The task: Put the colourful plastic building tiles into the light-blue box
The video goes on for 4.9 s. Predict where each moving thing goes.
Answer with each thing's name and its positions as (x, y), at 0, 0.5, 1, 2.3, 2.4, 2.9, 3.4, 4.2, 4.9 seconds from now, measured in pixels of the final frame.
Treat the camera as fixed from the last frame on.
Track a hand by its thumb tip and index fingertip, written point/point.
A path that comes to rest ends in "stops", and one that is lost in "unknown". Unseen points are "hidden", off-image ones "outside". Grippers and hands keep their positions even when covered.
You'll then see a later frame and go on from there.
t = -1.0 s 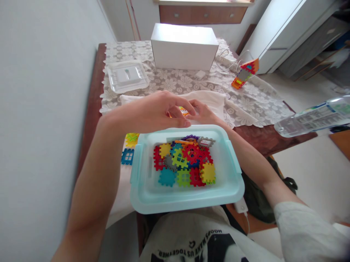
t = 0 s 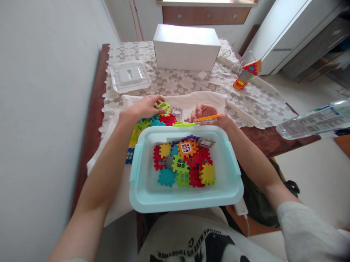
orange tile with white window: (207, 118) (213, 124) (197, 106) (183, 119) (183, 119) (184, 122) (184, 122) (189, 119) (193, 112)
lime-green square window tile: (184, 124) (194, 141) (174, 180) stops
lime-green tile: (163, 107) (164, 106) (166, 109) (183, 141) (180, 170) stops
turquoise triangular tile: hidden hidden hidden hidden hidden (164, 110) (162, 109) (163, 107) (180, 162)
yellow tile with white window: hidden hidden hidden hidden hidden hidden hidden (185, 121) (192, 110)
left hand: (165, 112)/(165, 103) (165, 111)/(166, 105) (171, 118)/(169, 104) (181, 139)/(186, 120) (182, 131)/(185, 115) (165, 120)/(165, 110) (164, 116)/(166, 107) (167, 115)/(168, 109) (188, 141)/(189, 137)
right hand: (218, 120)/(201, 116) (228, 121)/(204, 121) (204, 109)/(193, 106) unknown

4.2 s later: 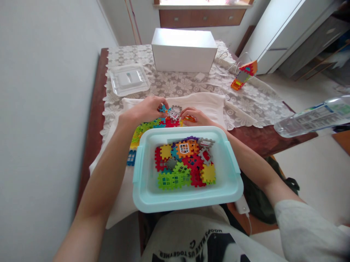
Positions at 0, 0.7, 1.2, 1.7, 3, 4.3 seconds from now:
orange tile with white window: (189, 119) (192, 112) (217, 124) (197, 146) stops
turquoise triangular tile: (163, 109) (181, 162) (171, 166) stops
yellow tile with white window: (184, 122) (191, 111) (209, 144) (200, 176) stops
left hand: (167, 116)/(167, 111) (188, 142)/(189, 137) (185, 138)/(179, 131) (190, 140)/(184, 137) unknown
right hand: (182, 123)/(181, 123) (191, 108)/(191, 107) (211, 134)/(202, 131) (214, 94)/(189, 104) (183, 114)/(187, 112) (188, 113)/(190, 111)

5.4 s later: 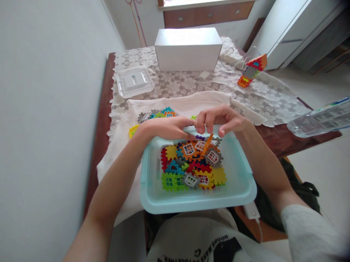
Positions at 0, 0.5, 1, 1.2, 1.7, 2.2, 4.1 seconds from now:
orange tile with white window: (207, 145) (199, 160) stops
red square tile: hidden hidden hidden (193, 106) (214, 153) stops
right hand: (218, 135)/(211, 128) (182, 134)/(175, 124) unknown

